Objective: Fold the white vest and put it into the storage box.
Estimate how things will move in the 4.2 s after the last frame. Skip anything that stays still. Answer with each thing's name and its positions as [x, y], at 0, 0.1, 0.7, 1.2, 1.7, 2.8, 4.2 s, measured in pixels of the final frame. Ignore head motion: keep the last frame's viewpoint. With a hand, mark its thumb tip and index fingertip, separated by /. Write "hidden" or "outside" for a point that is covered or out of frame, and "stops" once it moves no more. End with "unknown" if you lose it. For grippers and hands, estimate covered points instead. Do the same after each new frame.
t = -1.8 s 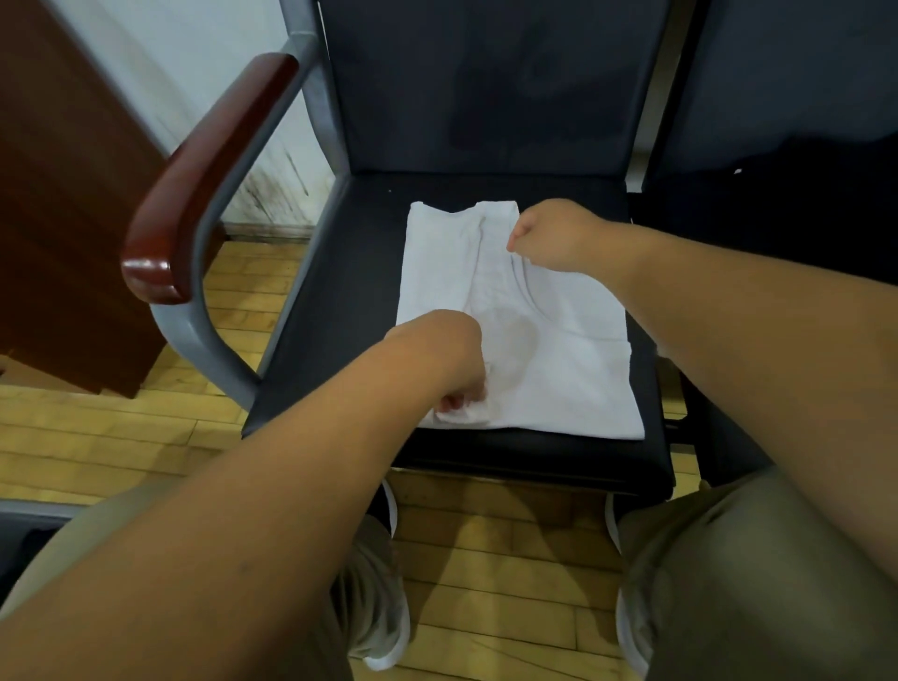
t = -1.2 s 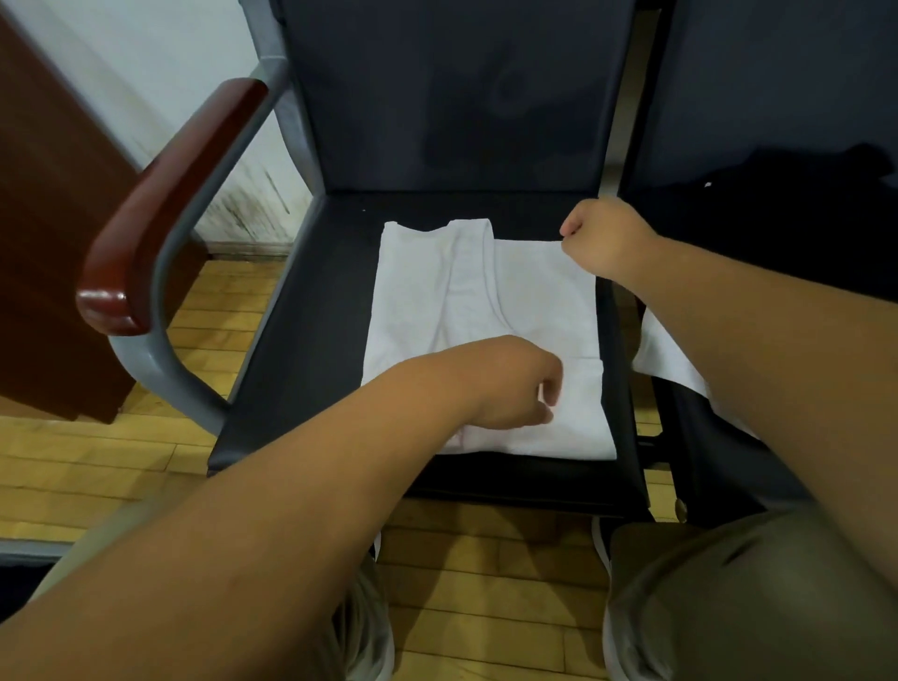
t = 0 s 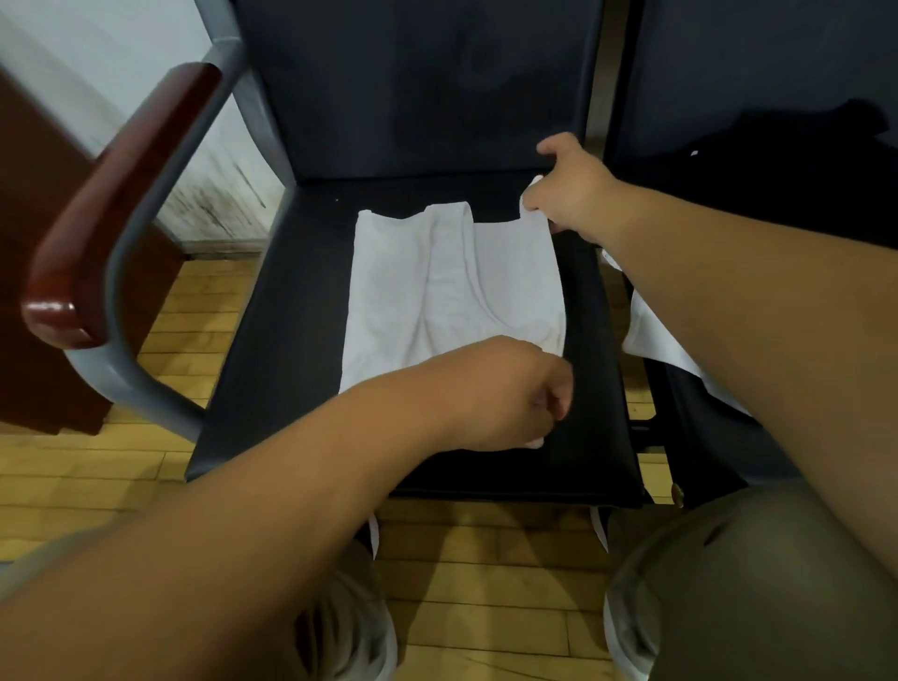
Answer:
white vest: [456, 309] [438, 312] [403, 339] [389, 340] [391, 340] [384, 384] [426, 333]
left hand: [542, 411]/[563, 412] [511, 409]/[530, 409] [358, 443]/[361, 423] [364, 427]/[333, 443] [358, 433]/[337, 414] [334, 379]/[347, 352] [395, 304]/[370, 287]
right hand: [533, 202]/[539, 149] [518, 198]/[518, 129] [392, 197]/[387, 190] [395, 229]/[384, 223] [431, 405]/[469, 387] [449, 324]/[446, 330] [434, 288]/[462, 276]

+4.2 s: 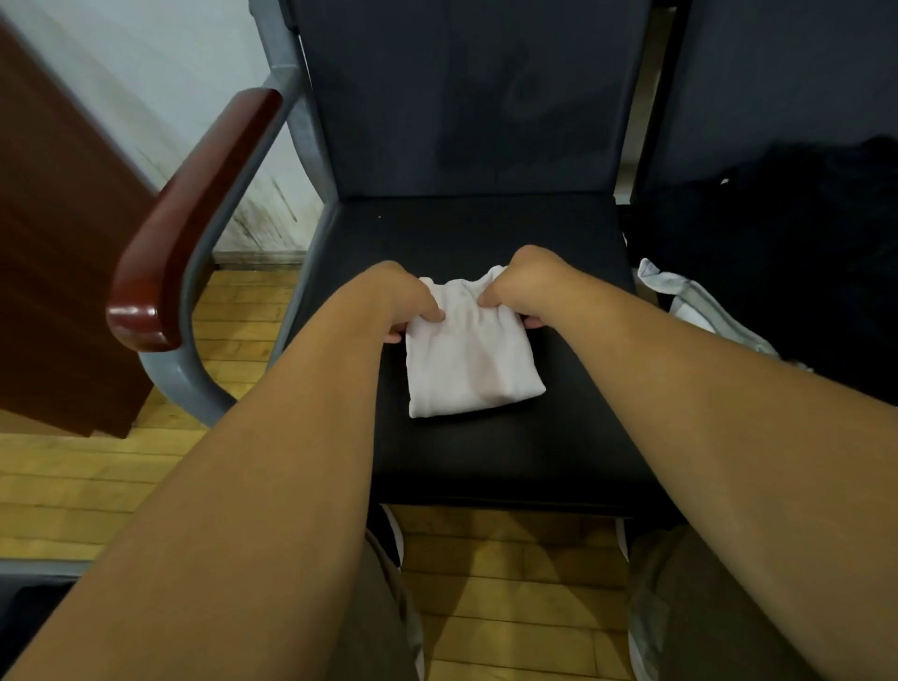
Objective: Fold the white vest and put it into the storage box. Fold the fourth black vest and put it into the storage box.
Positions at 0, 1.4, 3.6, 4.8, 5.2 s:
white vest: [471, 347] [255, 388] [10, 644] stops
left hand: [442, 318]/[416, 301] [102, 426]/[109, 405] outside [274, 390]/[293, 396] [614, 285]/[622, 297]
right hand: [480, 304]/[505, 293] [253, 381]/[197, 372] outside [364, 344]/[357, 361] [684, 316]/[666, 327]

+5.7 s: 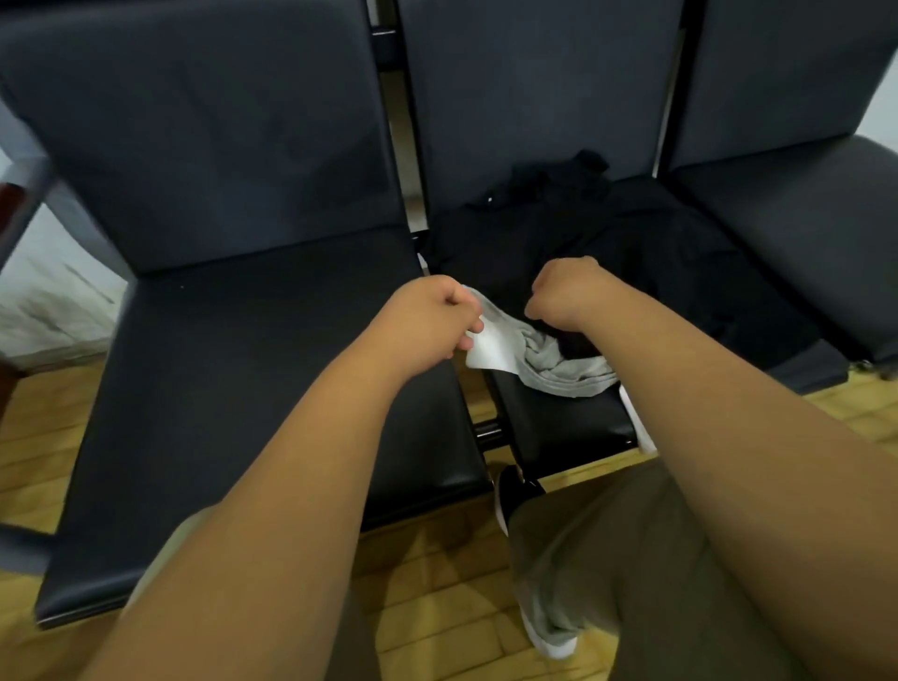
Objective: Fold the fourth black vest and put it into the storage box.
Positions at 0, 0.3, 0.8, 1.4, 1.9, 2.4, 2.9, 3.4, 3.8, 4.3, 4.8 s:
black vest: [666, 274] [666, 274] [679, 264] [682, 278] [614, 293] [371, 483] [186, 606] [169, 544] [205, 525] [252, 497] [301, 497]
left hand: [472, 309]/[482, 313] [490, 318]/[501, 321] [490, 330]/[500, 331] [492, 327]/[500, 328] [481, 301]/[490, 300] [263, 337]/[288, 286] [25, 334]/[78, 334] [91, 324]/[120, 355] [229, 397]/[236, 377] [231, 384]/[233, 377] [294, 377]/[293, 323]
right hand: [535, 304]/[546, 309] [588, 318]/[586, 292] [617, 316]/[634, 294] [616, 250]/[598, 239] [478, 220]/[453, 188] [351, 274]/[326, 287] [110, 454]/[238, 428] [112, 356]/[161, 392] [214, 273]/[211, 292] [308, 298]/[316, 281] [304, 352]/[296, 341]

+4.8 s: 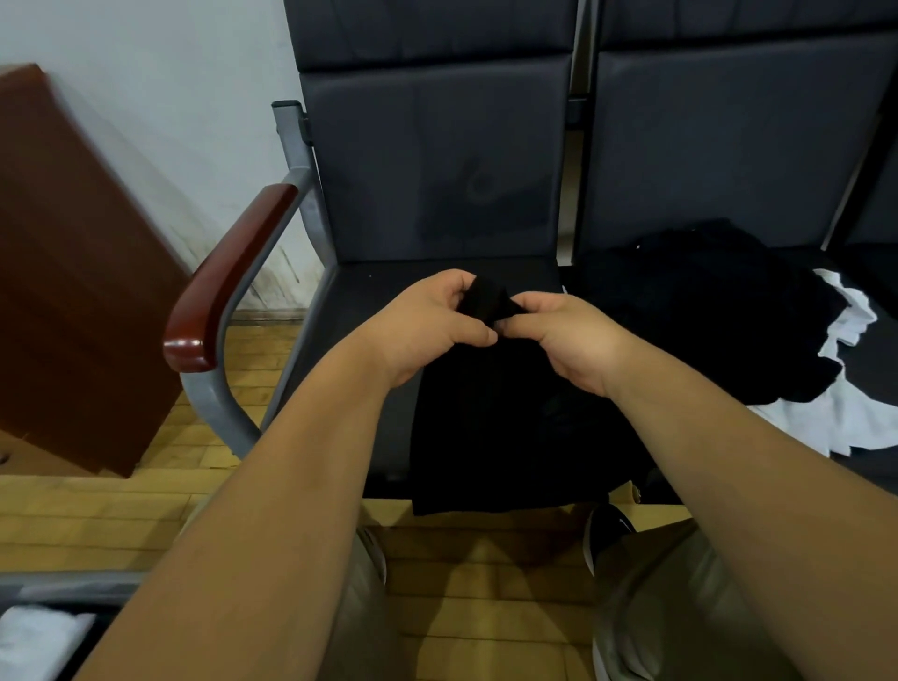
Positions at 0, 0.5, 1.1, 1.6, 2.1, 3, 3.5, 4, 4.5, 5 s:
black vest: [512, 414] [579, 389] [593, 391] [563, 377] [546, 353] [419, 246] [398, 360] [429, 367] [440, 388] [444, 396]
left hand: [489, 344]/[493, 306] [529, 359]/[520, 362] [503, 369]/[502, 376] [447, 311]/[448, 315] outside/[303, 19] unknown
right hand: [497, 329]/[488, 321] [621, 267]/[614, 268] [643, 272]/[640, 277] [662, 286]/[654, 288] outside unknown

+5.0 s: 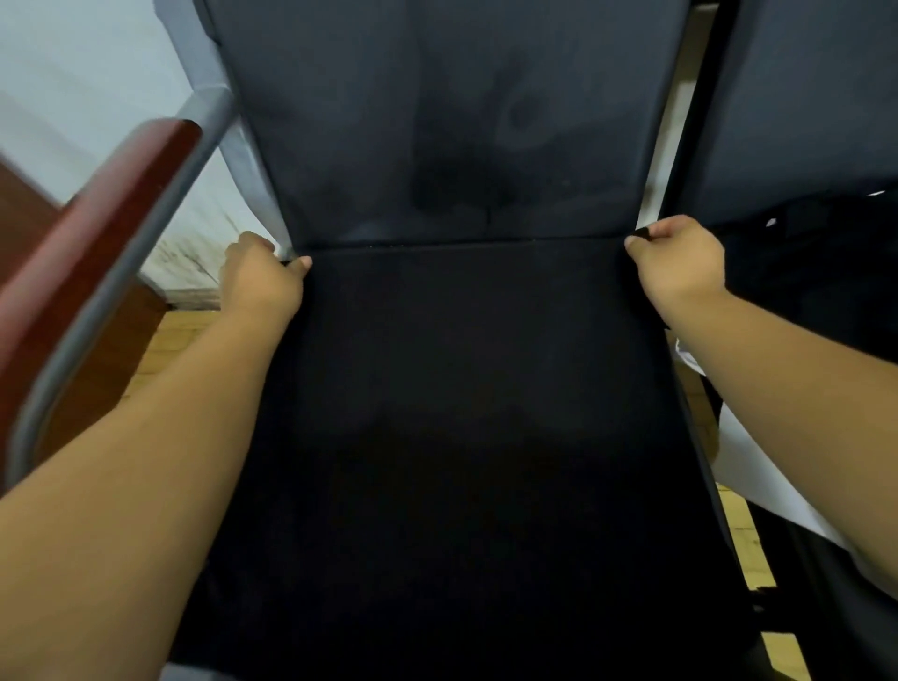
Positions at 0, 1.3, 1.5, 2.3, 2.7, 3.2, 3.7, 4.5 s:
black vest: [463, 463] [468, 552] [468, 544] [468, 593] [468, 593] [462, 580] [461, 642] [473, 496]
left hand: [306, 259]/[267, 258] [188, 658]/[173, 625] [203, 642]/[179, 604] outside outside outside outside [333, 444]/[350, 418]
right hand: [634, 236]/[647, 234] [718, 618]/[740, 611] [735, 630]/[736, 592] outside outside outside outside [591, 415]/[586, 405]

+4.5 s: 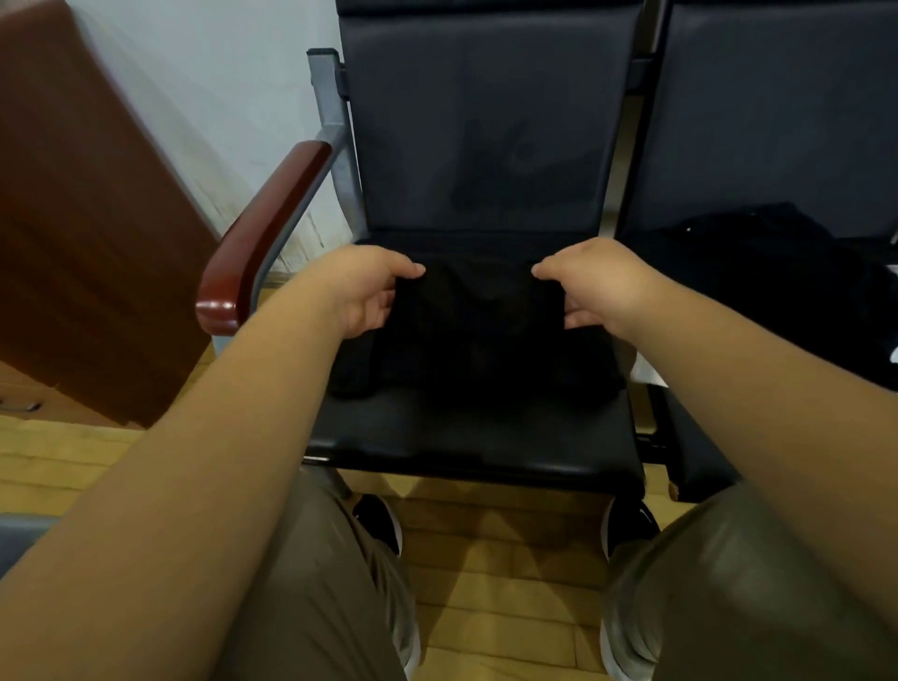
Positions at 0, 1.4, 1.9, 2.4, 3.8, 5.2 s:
black vest: [480, 323] [480, 304] [480, 304] [474, 307] [446, 345] [446, 345]
left hand: [421, 277]/[426, 275] [420, 317]/[408, 321] [376, 342]/[351, 324] [344, 370]/[326, 364] [335, 379]/[313, 384] [330, 397]/[319, 394]
right hand: [535, 271]/[534, 271] [563, 335]/[575, 317] [596, 317]/[602, 309] [600, 362]/[616, 365] [452, 339]/[458, 347] [423, 329]/[430, 349]

